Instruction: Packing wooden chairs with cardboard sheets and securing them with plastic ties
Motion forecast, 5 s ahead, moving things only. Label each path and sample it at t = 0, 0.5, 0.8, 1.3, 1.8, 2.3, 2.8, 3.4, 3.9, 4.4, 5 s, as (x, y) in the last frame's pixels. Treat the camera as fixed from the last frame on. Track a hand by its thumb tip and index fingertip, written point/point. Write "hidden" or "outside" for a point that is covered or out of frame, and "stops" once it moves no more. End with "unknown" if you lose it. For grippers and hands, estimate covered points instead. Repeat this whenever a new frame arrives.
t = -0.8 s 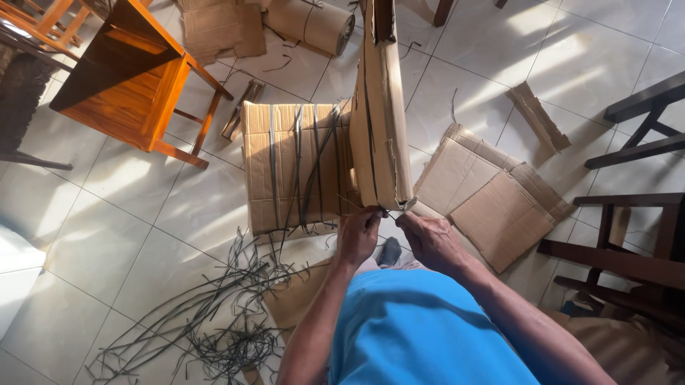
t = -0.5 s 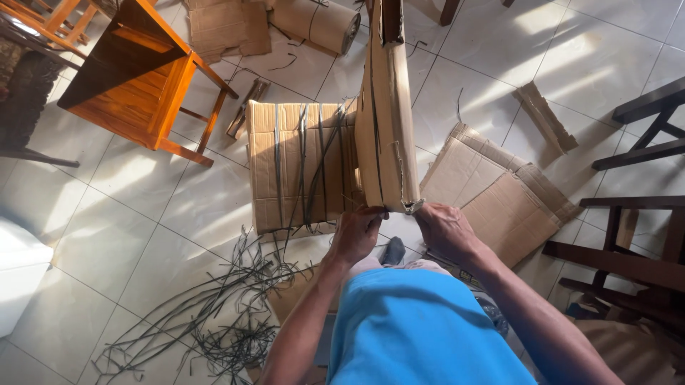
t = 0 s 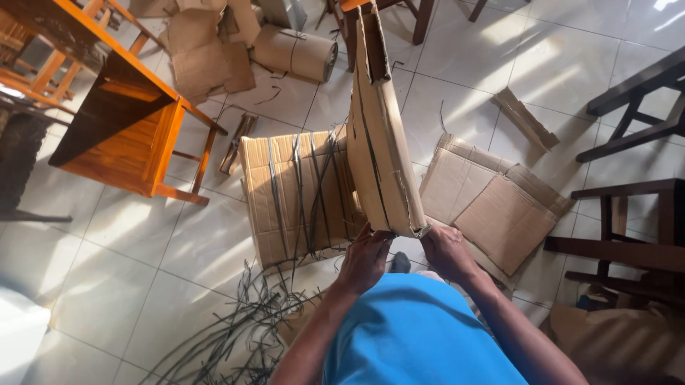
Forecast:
right hand: (420, 235)/(425, 238) (404, 243)/(400, 236) (397, 246)/(395, 237) (396, 238)/(394, 235) (395, 239)/(393, 236) (398, 242)/(396, 238) (399, 237)/(405, 237) (399, 239)/(404, 234) (395, 242)/(399, 234) (393, 239)/(398, 233) (392, 238)/(393, 234)

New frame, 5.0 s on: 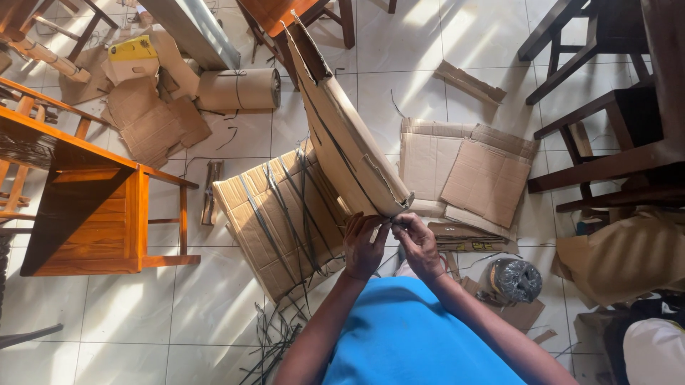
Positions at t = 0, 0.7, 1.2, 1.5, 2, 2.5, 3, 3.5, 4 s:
left hand: (391, 221)/(389, 219) (386, 223)/(387, 225) (382, 219)/(383, 222) (377, 218)/(379, 221) (382, 222)/(383, 226) (394, 224)/(393, 229) (400, 221)/(397, 227) (400, 220)/(394, 224) (406, 229)/(400, 231)
right hand: (392, 227)/(391, 223) (390, 228)/(389, 223) (392, 229)/(391, 226) (396, 229)/(397, 230) (394, 241)/(395, 241) (396, 239)/(397, 240) (402, 241)/(398, 237) (406, 228)/(405, 230) (429, 250)/(420, 230)

